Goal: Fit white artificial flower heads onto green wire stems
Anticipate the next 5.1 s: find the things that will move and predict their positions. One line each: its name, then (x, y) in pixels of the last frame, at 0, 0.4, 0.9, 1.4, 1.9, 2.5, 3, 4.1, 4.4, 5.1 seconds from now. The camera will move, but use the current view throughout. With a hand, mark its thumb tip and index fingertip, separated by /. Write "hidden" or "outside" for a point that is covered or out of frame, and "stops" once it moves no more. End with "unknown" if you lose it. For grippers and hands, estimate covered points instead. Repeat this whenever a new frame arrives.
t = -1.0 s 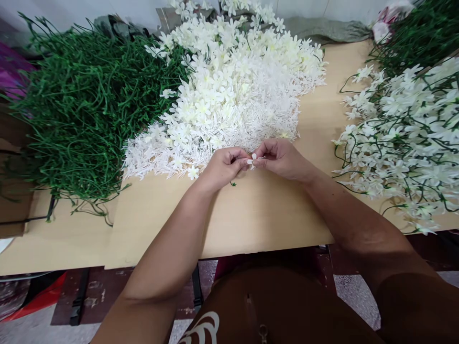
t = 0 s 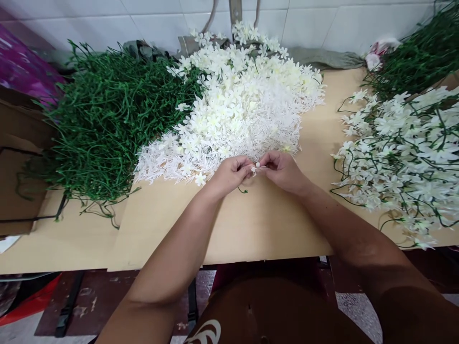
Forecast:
forked green wire stem: (240, 187) (240, 189) (232, 190) (248, 198) stops
white artificial flower head: (255, 168) (255, 168) (255, 171) (274, 184) stops
left hand: (254, 167)/(250, 174) (255, 165)/(249, 176) (257, 167)/(250, 177) (249, 157)/(248, 169) (246, 156)/(243, 169) (233, 140)/(232, 132) (233, 138)/(230, 138) (203, 130)/(196, 129) (210, 135)/(207, 126) (213, 139)/(215, 138)
right hand: (253, 172)/(261, 170) (250, 173)/(261, 169) (251, 175)/(261, 172) (272, 158)/(269, 160) (245, 116)/(243, 119) (230, 120)/(246, 118) (225, 141)/(233, 133) (218, 122)/(213, 122) (227, 113)/(226, 114) (223, 127)/(222, 128)

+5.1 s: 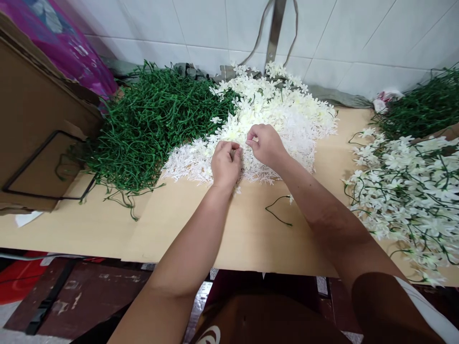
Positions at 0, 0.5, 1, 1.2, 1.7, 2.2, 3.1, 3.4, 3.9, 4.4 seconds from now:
forked green wire stem: (267, 208) (267, 208) (267, 208) (267, 208) (267, 208) (267, 208) (287, 191) (278, 192) (276, 193) (270, 196)
white artificial flower head: (291, 199) (291, 199) (291, 199) (291, 199) (291, 199) (291, 199) (309, 189) (298, 206) (289, 210) (280, 211)
white artificial flower head: hidden hidden (244, 145) (247, 148) (248, 149) (257, 145) (304, 173) (297, 178) (290, 178) (284, 181)
left hand: (239, 151)/(241, 150) (232, 149)/(232, 141) (248, 142)/(244, 146) (247, 142)/(245, 145) (249, 143)/(246, 145) (250, 143)/(252, 144) (287, 196)/(285, 199) (291, 177)/(282, 175) (292, 179)/(280, 181) (282, 180)/(278, 182)
right hand: (249, 142)/(249, 143) (255, 135)/(256, 136) (252, 145)/(255, 149) (251, 144)/(252, 150) (253, 145)/(252, 148) (257, 143)/(263, 146) (307, 174)/(307, 174) (301, 178)/(301, 178) (291, 181)/(295, 180) (282, 182)/(288, 183)

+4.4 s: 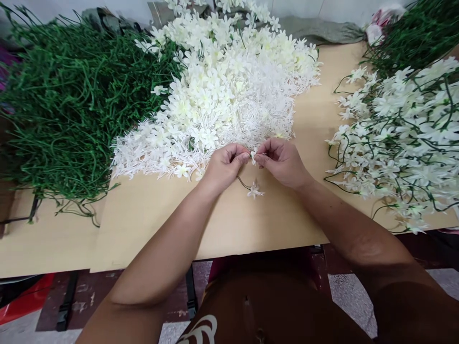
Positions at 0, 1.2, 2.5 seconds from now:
white artificial flower head: (254, 191) (248, 178) (238, 181)

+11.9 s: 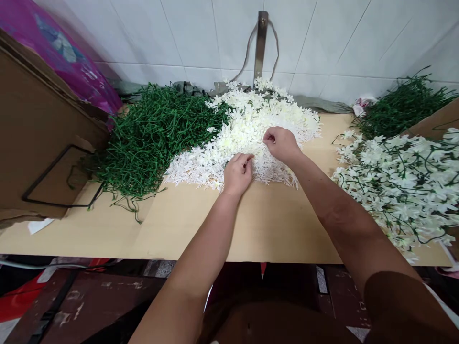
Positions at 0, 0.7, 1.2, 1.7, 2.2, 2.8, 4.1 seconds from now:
small white flower piece: hidden (260, 151) (256, 152) (253, 154) (249, 154) stops
left hand: (250, 160)/(255, 158) (250, 155)/(250, 148) (241, 151)/(241, 149) (253, 154)/(252, 151) (246, 156)/(251, 154) (245, 146)/(246, 158) (253, 155)/(250, 151)
right hand: (265, 142)/(262, 144) (259, 153)/(258, 153) (267, 132)/(267, 129) (254, 154)/(256, 155) (258, 144)/(256, 147) (250, 157)/(251, 164) (250, 156)/(253, 156)

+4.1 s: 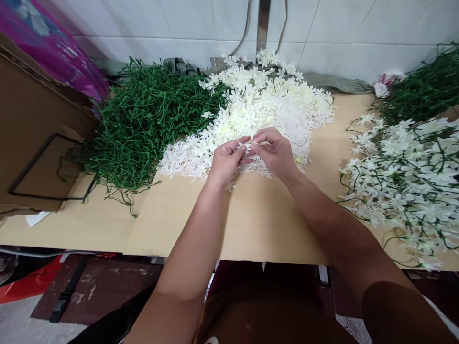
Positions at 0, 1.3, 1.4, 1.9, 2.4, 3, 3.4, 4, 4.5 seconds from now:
small white flower piece: (247, 146) (247, 155) (249, 153) (251, 147) (250, 146) (245, 147) (253, 126) hidden hidden
left hand: (253, 144)/(250, 139) (254, 157)/(251, 134) (253, 154)/(250, 131) (253, 146)/(247, 145) (254, 146)/(245, 148) (249, 143)/(242, 148) (239, 138)/(236, 145) (245, 158)/(246, 161) (247, 152)/(252, 153)
right hand: (250, 146)/(253, 146) (254, 153)/(255, 156) (250, 151)/(255, 152) (247, 147)/(256, 147) (242, 153)/(254, 144) (237, 148)/(251, 146) (239, 134)/(250, 132) (213, 106)/(204, 105) (214, 89)/(212, 92)

